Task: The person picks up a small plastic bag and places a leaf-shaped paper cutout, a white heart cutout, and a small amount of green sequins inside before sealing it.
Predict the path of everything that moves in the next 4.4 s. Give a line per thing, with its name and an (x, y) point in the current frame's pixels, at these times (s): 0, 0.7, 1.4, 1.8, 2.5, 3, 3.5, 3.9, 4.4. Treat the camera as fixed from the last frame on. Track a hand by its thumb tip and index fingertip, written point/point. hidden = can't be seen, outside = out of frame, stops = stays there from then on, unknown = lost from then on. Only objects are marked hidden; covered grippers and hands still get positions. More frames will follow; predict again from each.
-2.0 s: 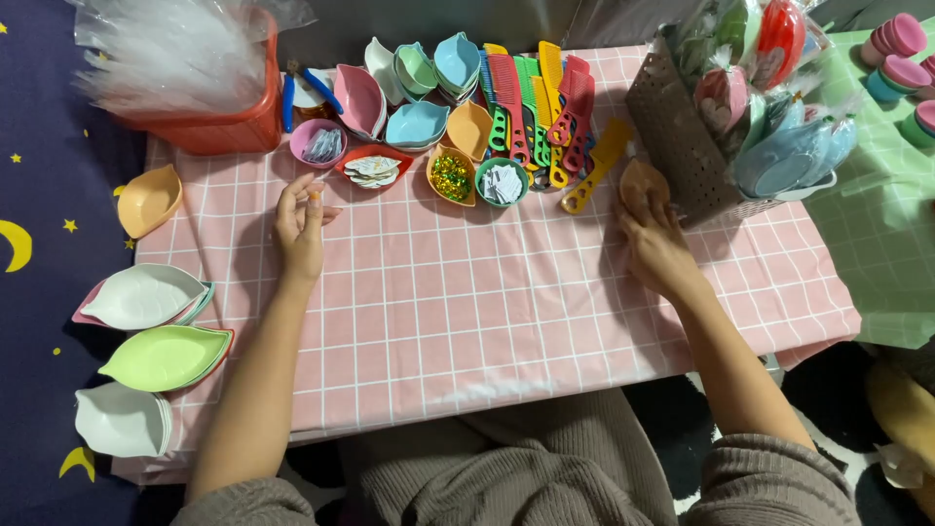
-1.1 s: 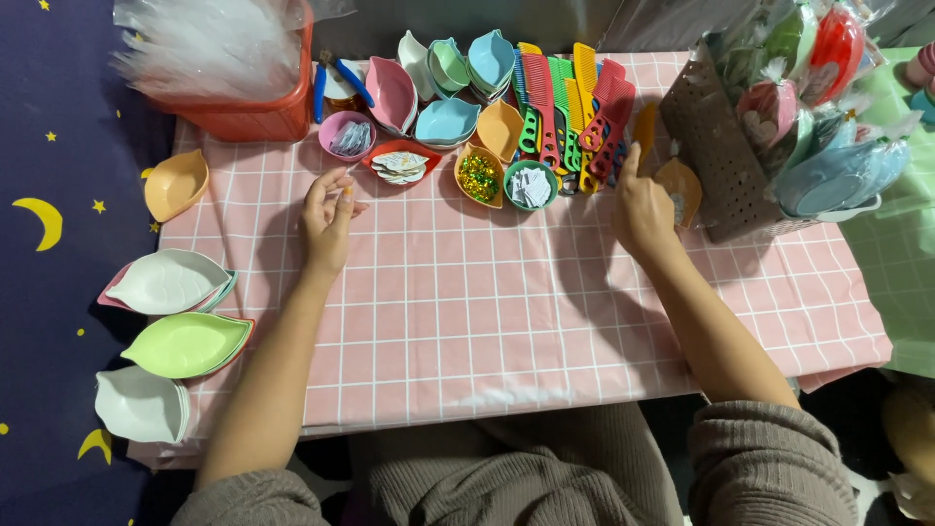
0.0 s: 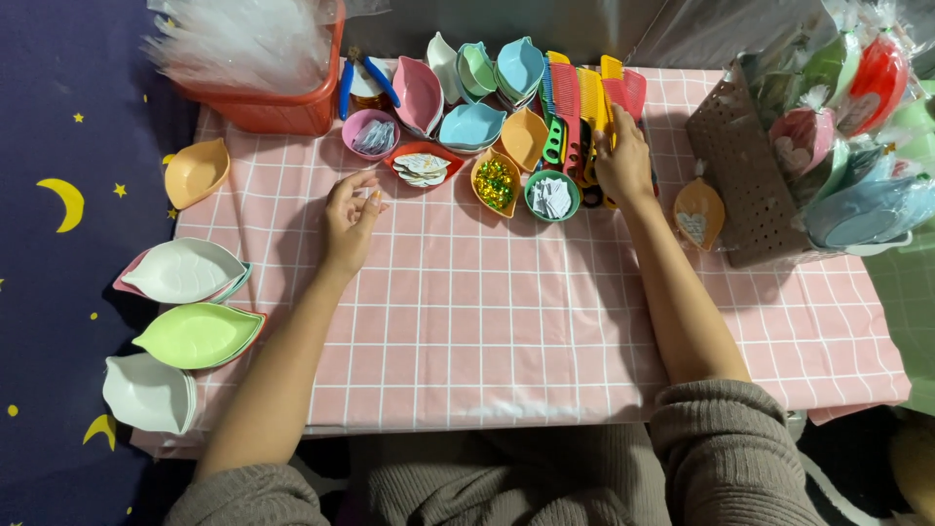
small clear plastic bag: hidden hidden hidden hidden (426, 291) (423, 270) (423, 287) (405, 292) (396, 289)
left hand: (376, 194)/(372, 173) (343, 200)/(330, 164) (243, 72)/(241, 80) (185, 52)/(193, 13) (421, 230)/(424, 199) (413, 219)/(401, 207) (413, 223)/(397, 245) (404, 224)/(395, 239) (276, 193)/(265, 187)
right hand: (596, 130)/(612, 103) (439, 277)/(428, 246) (447, 278)/(436, 250) (443, 279)/(436, 251) (476, 246)/(466, 242) (431, 214)/(423, 197) (432, 229)/(428, 218) (428, 240)/(425, 234) (423, 241)/(431, 248)

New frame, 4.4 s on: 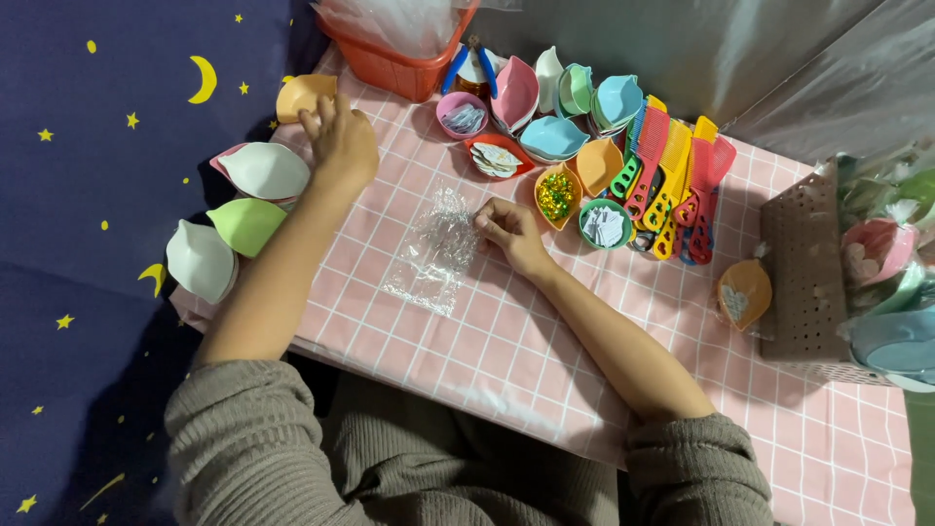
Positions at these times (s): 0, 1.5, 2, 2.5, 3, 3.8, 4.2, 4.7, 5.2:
small clear plastic bag: (435, 251) (439, 264) (443, 255) (458, 254) (466, 250) (473, 238) (472, 233) stops
orange leaf-shaped dish: (305, 98) (439, 162) (463, 167) (466, 172) (471, 183) (484, 180) (484, 186) (474, 211) (472, 224)
left hand: (364, 135)/(357, 127) (424, 163)/(423, 144) (456, 178)/(453, 136) (458, 183)/(460, 141) (461, 192)/(466, 164) (474, 202)/(479, 190) (470, 201)/(476, 189) (468, 195)/(477, 172) (470, 198)/(483, 179)
right hand: (475, 217)/(479, 227) (470, 230)/(481, 250) (472, 224)/(484, 246) (481, 216)/(490, 235) (486, 202)/(500, 176) (500, 189)/(512, 148) (503, 184)/(507, 149) (495, 191)/(493, 179) (497, 190)/(500, 197)

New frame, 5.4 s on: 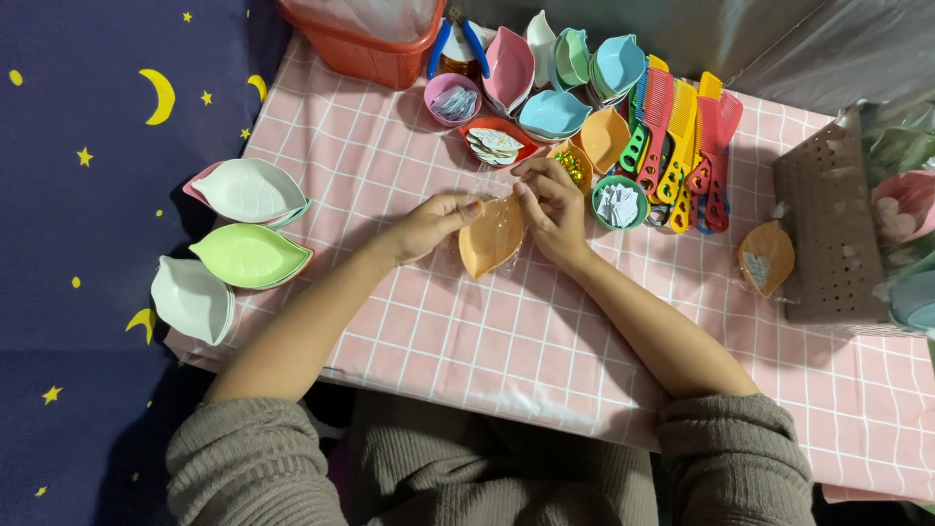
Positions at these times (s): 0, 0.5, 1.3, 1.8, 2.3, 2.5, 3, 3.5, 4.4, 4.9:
small clear plastic bag: (491, 231) (423, 156) (433, 157) (432, 157) (445, 172) (445, 171) (450, 173) (441, 169) stops
orange leaf-shaped dish: (491, 235) (424, 159) (434, 160) (433, 160) (445, 176) (446, 176) (452, 176) (445, 177) stops
white paper heart cutout: hidden hidden hidden (509, 125) (516, 109) (502, 91) (443, 90) (438, 105) (432, 138) (437, 152)
left hand: (484, 202)/(500, 199) (400, 135)/(406, 130) (409, 135)/(417, 137) (410, 136)/(418, 140) (427, 141)/(431, 155) (424, 145)/(430, 146) (427, 163)/(433, 142) (424, 146)/(432, 141) (418, 162)/(427, 121) (421, 159)/(429, 120)
right hand: (516, 180)/(517, 201) (495, 151)/(496, 142) (502, 126)/(496, 121) (497, 125)/(506, 130) (507, 114)/(516, 118) (508, 95)/(506, 84) (466, 87)/(441, 79) (433, 125)/(431, 105) (441, 122)/(438, 121) (440, 122)/(438, 103)

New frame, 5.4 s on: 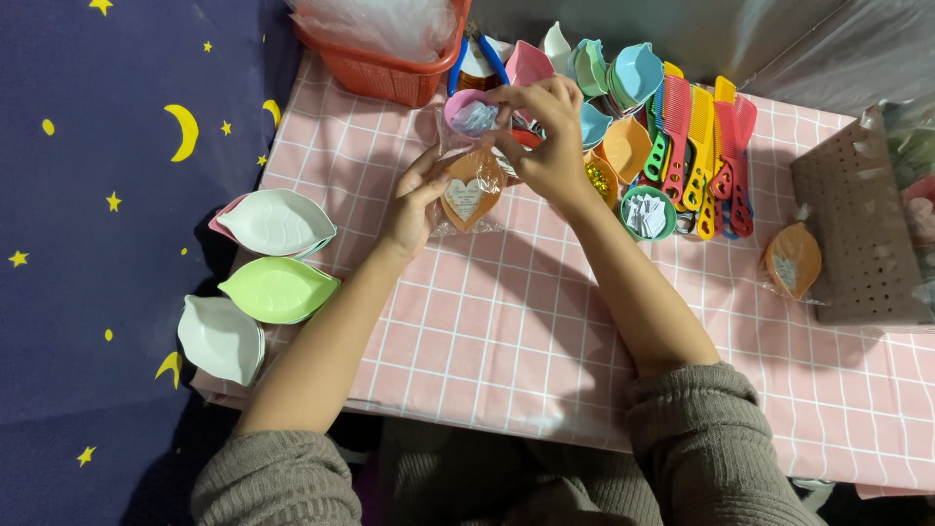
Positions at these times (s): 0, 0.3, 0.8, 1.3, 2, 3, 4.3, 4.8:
small clear plastic bag: (470, 184) (459, 174) (462, 183) (455, 182) (452, 202) (462, 209) (460, 205) (462, 212)
orange leaf-shaped dish: (472, 190) (461, 180) (465, 191) (456, 189) (453, 214) hidden hidden (462, 217)
white paper heart cutout: (463, 197) (458, 189) (459, 196) (450, 196) (452, 222) hidden hidden (462, 227)
left hand: (449, 178)/(454, 140) (438, 171)/(435, 133) (451, 163)/(447, 153) (442, 160)/(446, 152) (456, 164)/(456, 165) (445, 170)/(447, 166) (447, 162)/(437, 137) (447, 164)/(464, 167)
right hand: (481, 130)/(490, 101) (497, 119)/(483, 99) (467, 143)/(471, 139) (469, 144)/(459, 148) (465, 162)/(452, 175) (453, 176)/(456, 187) (450, 185)/(455, 185) (460, 160)/(435, 142)

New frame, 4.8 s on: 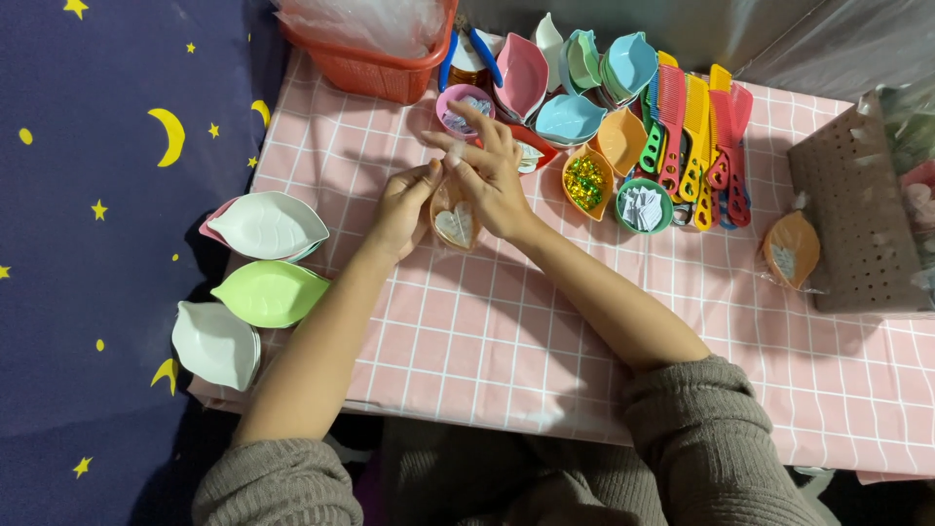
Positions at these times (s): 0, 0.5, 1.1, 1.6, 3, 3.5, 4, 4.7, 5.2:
small clear plastic bag: (454, 209) (472, 228) (463, 242) (465, 236) (480, 239) (478, 238) (479, 235) (479, 214) (474, 210)
orange leaf-shaped dish: (454, 213) (474, 233) (463, 249) (465, 245) (479, 245) (478, 243) (479, 240) (480, 218) (475, 213)
white paper heart cutout: (454, 224) (474, 245) (461, 262) (465, 257) (479, 254) (478, 251) (480, 248) (483, 226) (480, 219)
shiny green-gold twist tie: hidden hidden hidden hidden hidden (600, 173) (601, 171) (512, 189) (470, 179)
left hand: (438, 160)/(455, 162) (458, 189)/(448, 185) (455, 209)/(431, 196) (456, 197)/(459, 200) (476, 206)/(486, 211) (477, 206)/(485, 210) (475, 203)/(486, 205) (472, 188)/(470, 177) (462, 180)/(458, 174)
right hand: (450, 156)/(423, 138) (444, 179)/(422, 183) (434, 195)/(415, 199) (465, 146)/(459, 146) (599, 183)/(596, 175) (595, 181)/(604, 177) (605, 169)/(598, 167) (507, 196)/(507, 170) (464, 185)/(467, 163)

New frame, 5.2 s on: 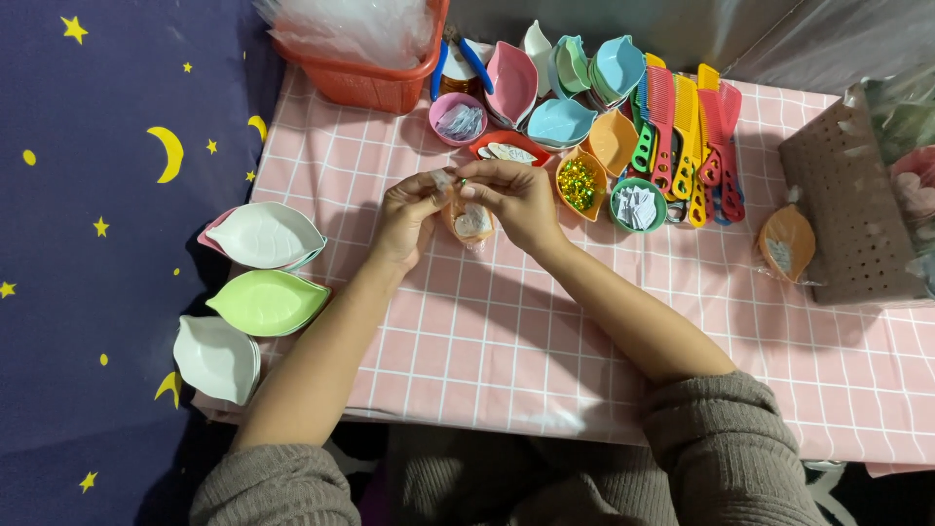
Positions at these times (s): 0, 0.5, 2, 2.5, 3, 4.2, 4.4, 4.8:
small clear plastic bag: (466, 213) (468, 217) (446, 207) (465, 219) (463, 220) (473, 225) (471, 230) (471, 222)
orange leaf-shaped dish: (467, 216) (469, 223) (446, 211) (465, 223) (463, 224) (472, 231) stops
white paper heart cutout: (472, 222) (469, 230) (448, 223) (467, 229) (465, 229) hidden hidden hidden
shiny green-gold twist tie: (460, 183) (461, 183) (444, 171) (458, 188) (454, 194) (459, 194) (459, 200) (466, 185)
left hand: (453, 185)/(450, 179) (459, 187)/(457, 178) (433, 173)/(431, 166) (460, 188)/(454, 181) (458, 188)/(446, 178) (458, 189)/(436, 174) (459, 195)/(431, 175) (458, 185)/(444, 168)
right hand: (455, 189)/(457, 168) (467, 182)/(468, 175) (487, 168)/(474, 163) (455, 185)/(460, 168) (459, 186)/(460, 179) (459, 192)/(461, 181) (454, 198)/(455, 187) (473, 176)/(471, 178)

